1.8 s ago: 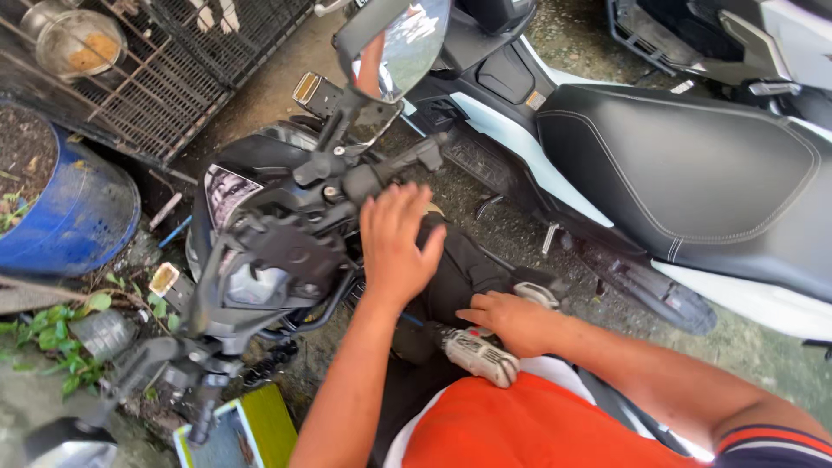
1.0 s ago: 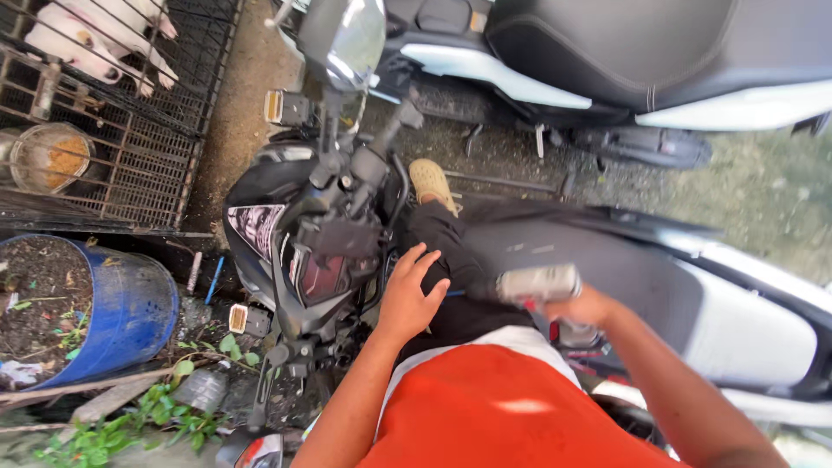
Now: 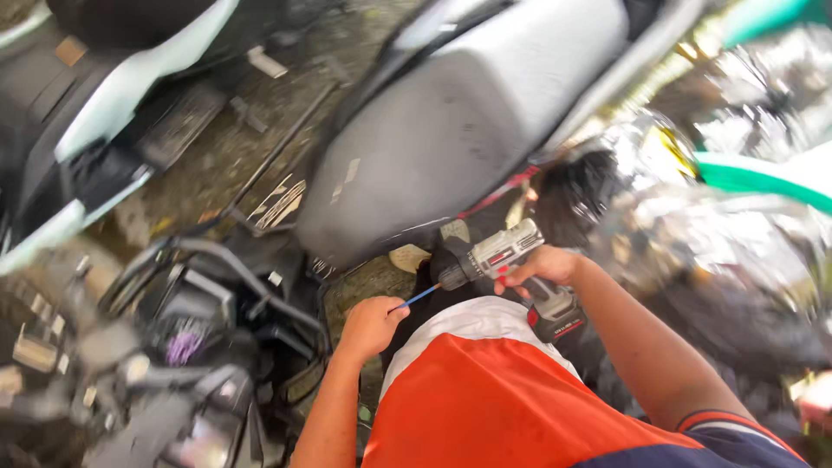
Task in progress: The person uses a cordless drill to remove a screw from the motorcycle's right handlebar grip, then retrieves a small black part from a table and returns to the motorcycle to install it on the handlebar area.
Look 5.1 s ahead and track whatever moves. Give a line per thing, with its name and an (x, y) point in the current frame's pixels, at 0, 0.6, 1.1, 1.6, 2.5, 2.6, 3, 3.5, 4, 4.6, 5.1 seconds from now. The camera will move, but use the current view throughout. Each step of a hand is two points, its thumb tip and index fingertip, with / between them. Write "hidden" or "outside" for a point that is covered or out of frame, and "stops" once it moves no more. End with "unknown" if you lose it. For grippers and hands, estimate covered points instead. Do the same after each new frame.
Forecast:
silver cordless drill: (502, 251) (622, 239) outside outside outside outside outside outside outside outside hidden
left hand: (406, 310)/(404, 310) (494, 246)/(486, 244) (574, 36)/(561, 45) outside outside outside outside outside outside unknown
right hand: (509, 284)/(498, 283) (613, 272)/(595, 256) outside/(696, 5) outside outside outside outside outside outside outside unknown

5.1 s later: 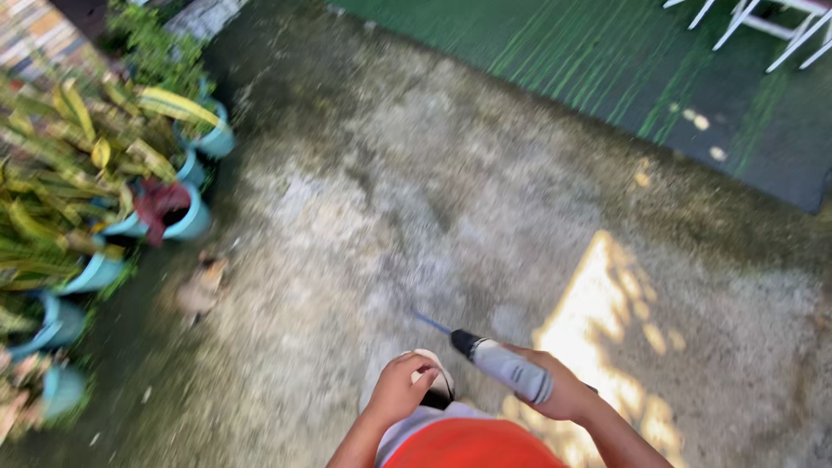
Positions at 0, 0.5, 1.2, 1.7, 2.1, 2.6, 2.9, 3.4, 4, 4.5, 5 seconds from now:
silver cordless drill: (508, 369) (502, 131) outside outside outside outside outside outside outside outside outside
left hand: (434, 374)/(431, 371) (450, 125)/(450, 125) outside outside outside outside outside outside outside outside outside
right hand: (516, 391)/(497, 352) (500, 135)/(495, 129) outside outside outside outside outside outside outside outside outside

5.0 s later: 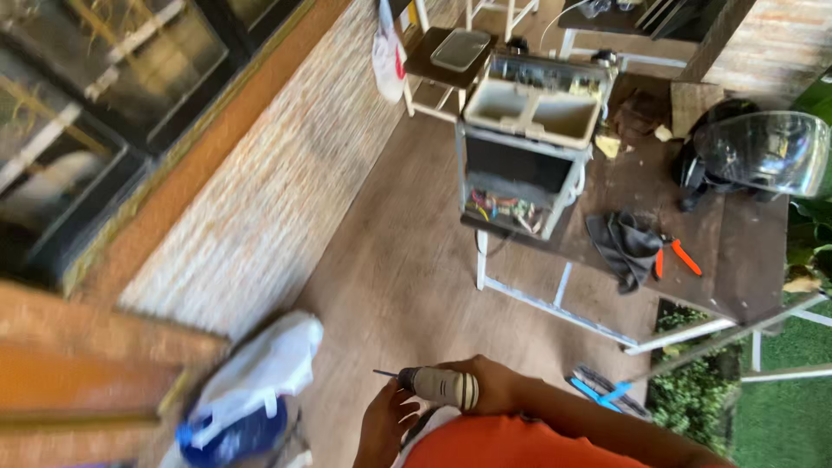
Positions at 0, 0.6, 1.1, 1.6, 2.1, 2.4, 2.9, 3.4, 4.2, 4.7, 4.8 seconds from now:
silver cordless drill: (442, 386) (389, 156) (406, 92) (392, 63) (412, 72) (424, 70) (415, 88) (422, 88) (423, 93) (430, 93) (431, 93)
black espresso machine knob: (517, 47) (517, 47) (517, 47) (517, 47) (517, 47) (517, 47) (517, 50) (516, 54) (517, 64) (519, 94) (516, 74)
left hand: (389, 383)/(407, 387) (378, 146)/(386, 158) (414, 89)/(415, 104) (418, 65)/(420, 79) (435, 82)/(426, 96) (467, 69)/(466, 77) (508, 36)/(526, 55) (501, 42)/(523, 49) (497, 44)/(526, 50) (506, 80)/(516, 80) (500, 54)/(526, 49)
right hand: (461, 413)/(433, 375) (382, 172)/(388, 149) (397, 103)/(415, 97) (383, 71)/(409, 75) (404, 68)/(427, 75) (417, 81)/(435, 89) (411, 95)/(430, 110) (413, 95)/(435, 110) (413, 99)/(437, 114) (419, 99)/(442, 112) (419, 99)/(444, 112)

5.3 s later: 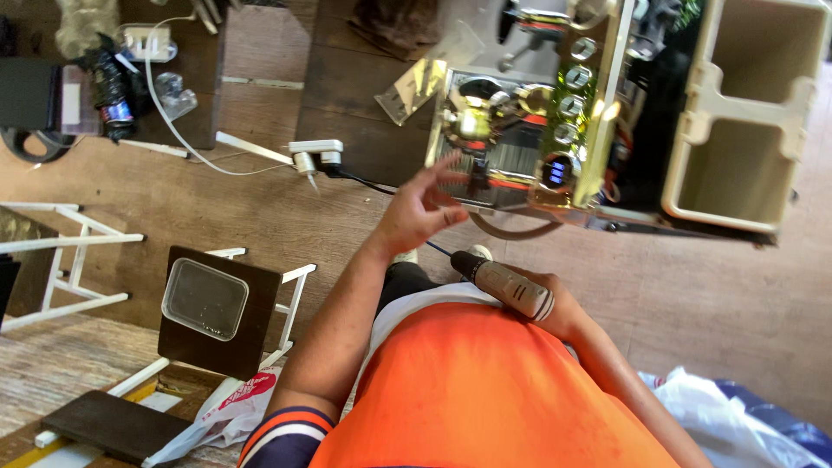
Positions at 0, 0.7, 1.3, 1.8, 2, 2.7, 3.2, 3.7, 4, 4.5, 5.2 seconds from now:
silver cordless drill: (511, 289) (342, 242) (295, 172) (302, 129) (328, 102) (323, 90) stops
small clear plastic bag: (169, 87) (169, 87) (169, 87) (187, 80) (155, 71) (111, 59) (118, 55) (131, 62) (125, 61) (127, 68) (109, 55)
small black plastic part: (169, 87) (169, 87) (169, 87) (187, 80) (150, 66) (107, 57) (115, 51) (130, 59) (124, 58) (126, 65) (103, 52)
left hand: (464, 217)/(458, 160) (258, 238)/(263, 234) (183, 144)/(185, 143) (189, 85)/(188, 69) (148, 73)/(154, 57) (94, 64)/(124, 46) (87, 51)/(126, 46) (123, 71)/(140, 82) (116, 71)/(127, 83) (118, 79)/(125, 89) (107, 82)/(100, 54)
right hand: (504, 307)/(498, 270) (327, 264)/(327, 240) (274, 193)/(275, 174) (294, 156)/(298, 93) (339, 126)/(330, 67) (132, 78)/(135, 57) (137, 77)/(143, 70) (133, 90)/(145, 69) (122, 88)/(136, 67) (125, 94)/(138, 73) (121, 77)/(144, 62)

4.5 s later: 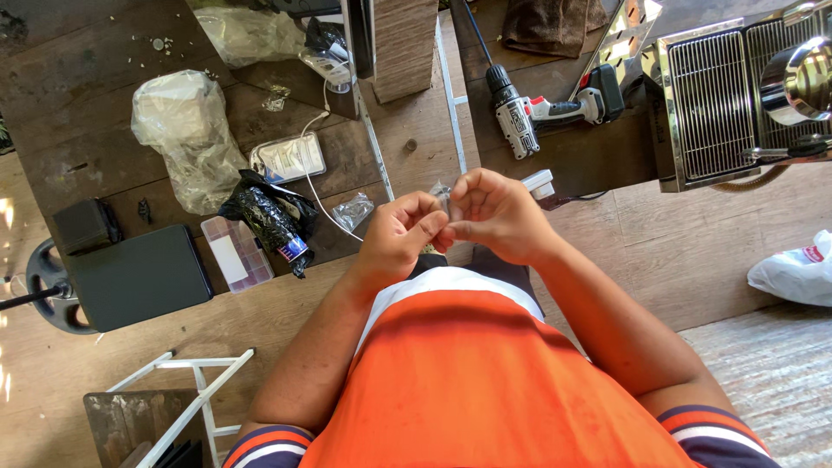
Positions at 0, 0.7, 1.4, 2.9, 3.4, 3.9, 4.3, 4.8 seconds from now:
small clear plastic bag: (442, 199) (445, 195) (453, 189) (420, 203) (343, 210) (308, 229) (309, 238) (326, 214)
small black plastic part: (441, 196) (438, 195) (451, 189) (431, 200) (347, 208) (307, 232) (308, 241) (324, 225)
left hand: (439, 216)/(443, 222) (456, 225)/(447, 199) (445, 219)/(447, 202) (397, 205)/(398, 196) (329, 218)/(339, 193) (285, 227)/(305, 218) (275, 225)/(306, 211) (307, 210)/(313, 204)
right hand: (451, 228)/(456, 199) (462, 213)/(479, 184) (467, 205)/(483, 180) (440, 206)/(443, 188) (365, 208)/(367, 200) (312, 214)/(311, 209) (299, 235)/(298, 217) (328, 206)/(332, 199)

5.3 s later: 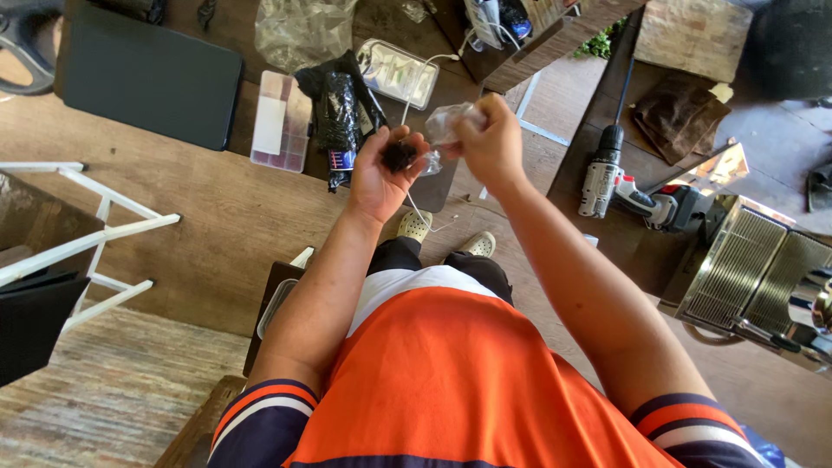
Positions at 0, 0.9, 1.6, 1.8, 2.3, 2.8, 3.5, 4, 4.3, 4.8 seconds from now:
silver cordless drill: (599, 186) (599, 186) (599, 186) (599, 186) (599, 186) (599, 186) (594, 184) (621, 264) outside outside
small clear plastic bag: (452, 124) (418, 124) (418, 124) (418, 124) (418, 124) (418, 124) (418, 124) (418, 124) hidden hidden
small black plastic part: (398, 156) (382, 144) (437, 136) (462, 137) (478, 163) (495, 185) (473, 211) (513, 242) (644, 356) (747, 422)
left hand: (383, 132)/(402, 132) (386, 158)/(376, 116) (379, 148)/(415, 135) (371, 143)/(417, 133) (435, 161)/(450, 144) (517, 201)/(510, 170) (477, 213)/(465, 214) (516, 231)/(510, 241) (663, 347)/(637, 357) (763, 425)/(746, 425)
right hand: (461, 120)/(466, 119) (423, 162)/(418, 126) (434, 154)/(438, 128) (486, 128)/(461, 136) (510, 149)/(472, 165) (523, 187)/(485, 185) (614, 205)/(632, 172) (635, 272)/(653, 260) outside/(687, 467) outside

